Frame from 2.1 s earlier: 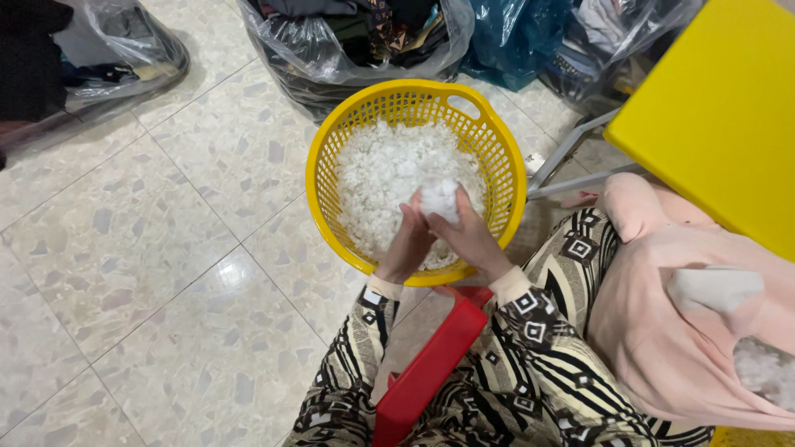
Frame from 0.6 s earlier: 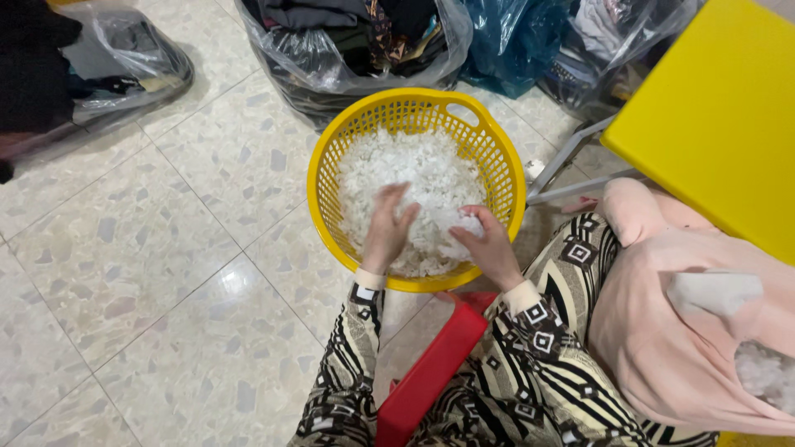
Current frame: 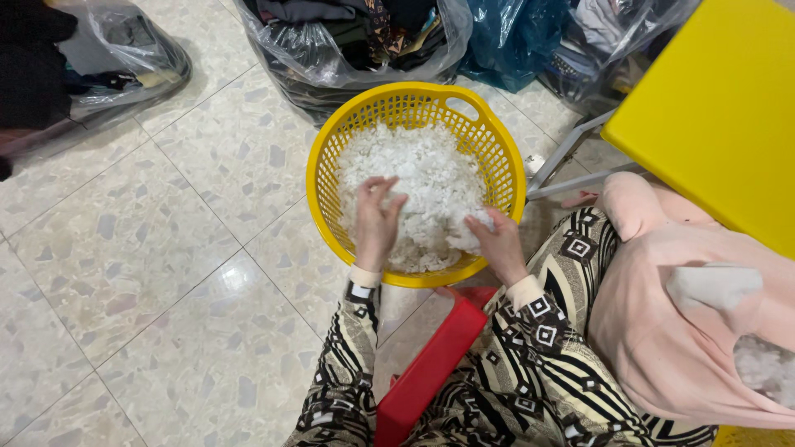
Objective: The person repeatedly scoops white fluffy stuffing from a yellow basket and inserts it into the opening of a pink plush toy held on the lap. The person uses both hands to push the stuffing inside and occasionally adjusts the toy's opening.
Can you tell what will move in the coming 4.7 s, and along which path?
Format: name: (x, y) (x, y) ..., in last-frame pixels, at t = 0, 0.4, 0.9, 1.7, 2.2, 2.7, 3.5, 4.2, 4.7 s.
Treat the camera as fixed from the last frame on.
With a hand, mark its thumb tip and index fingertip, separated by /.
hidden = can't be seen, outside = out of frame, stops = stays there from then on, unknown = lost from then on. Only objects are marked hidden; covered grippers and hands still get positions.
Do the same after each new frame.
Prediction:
clump of white stuffing: (472, 227) (458, 224) (481, 221) (472, 228) (471, 225) (457, 227) (445, 223) (472, 221) (445, 213)
left hand: (403, 195)/(399, 183) (441, 210)/(443, 209) (373, 190)/(373, 186) (382, 196)/(377, 182) (399, 193)/(399, 190) (436, 212)/(437, 210) (423, 202)/(422, 201) (412, 205)/(414, 203) (437, 223)/(432, 197)
right hand: (467, 219)/(466, 214) (460, 219)/(459, 214) (481, 208)/(477, 203) (469, 222)/(472, 206) (476, 213)/(470, 209) (463, 223)/(461, 215) (457, 231)/(461, 222) (489, 226)/(485, 207) (453, 235)/(458, 207)

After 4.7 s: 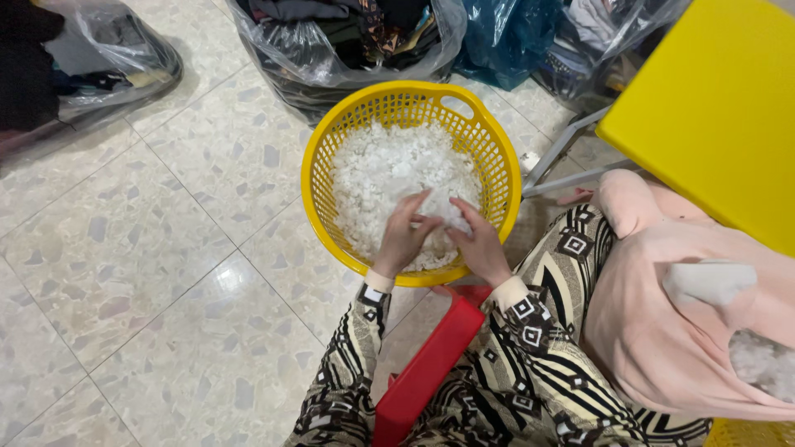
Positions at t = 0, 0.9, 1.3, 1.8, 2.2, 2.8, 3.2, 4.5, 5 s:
pink plush toy: (698, 312) (698, 312) (698, 312) (698, 312) (698, 312) (698, 312) (696, 308) (706, 320) (721, 331)
clump of white stuffing: (442, 211) (453, 224) (477, 222) (442, 222) hidden hidden hidden hidden hidden
clump of white stuffing: hidden hidden hidden hidden hidden hidden hidden (742, 353) (719, 339)
left hand: (435, 221)/(429, 195) (443, 218)/(444, 214) (385, 197)/(363, 181) (419, 208)/(422, 206) (405, 201)/(377, 176) (648, 284)/(669, 258) (774, 400)/outside (651, 326)/(678, 327) (661, 331)/(683, 330)
right hand: (451, 232)/(455, 205) (466, 222)/(465, 220) (486, 217)/(481, 210) (478, 223)/(477, 217) (486, 221)/(511, 190) (794, 408)/outside outside outside (716, 349)/(721, 333)

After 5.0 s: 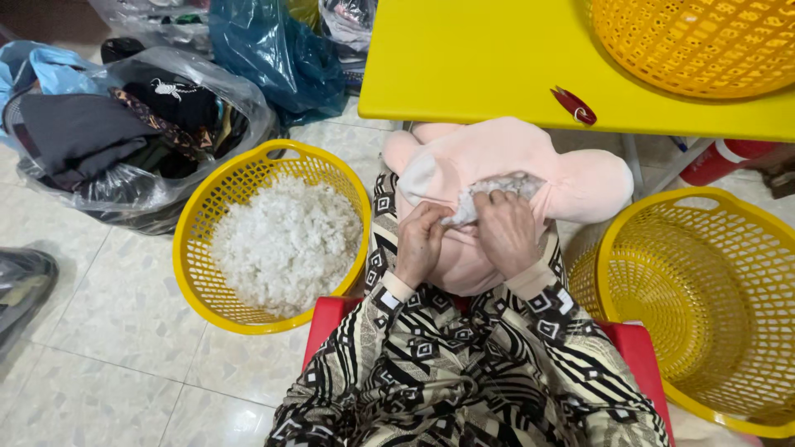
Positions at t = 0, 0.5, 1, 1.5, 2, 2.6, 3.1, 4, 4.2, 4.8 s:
pink plush toy: (482, 192) (484, 175) (484, 175) (483, 191) (476, 192) (498, 184) stops
clump of white stuffing: (487, 199) (521, 193) (451, 205) (454, 209) (452, 219) (307, 171) (257, 205) (243, 246) (284, 243) (250, 249)
left hand: (441, 219)/(451, 209) (484, 225)/(479, 164) (470, 236)/(461, 182) (446, 216)/(442, 195) (438, 221)/(447, 207) (296, 185)/(293, 172) (234, 224)/(234, 207) (199, 241)/(198, 243) (152, 251)/(152, 253) (205, 234)/(202, 233)
right hand: (487, 207)/(482, 194) (555, 198)/(539, 174) (460, 220)/(461, 184) (469, 222)/(494, 173) (461, 222)/(480, 177) (503, 221)/(526, 171) (267, 212)/(278, 169) (249, 241)/(250, 234) (267, 233)/(274, 228) (258, 246)/(262, 240)

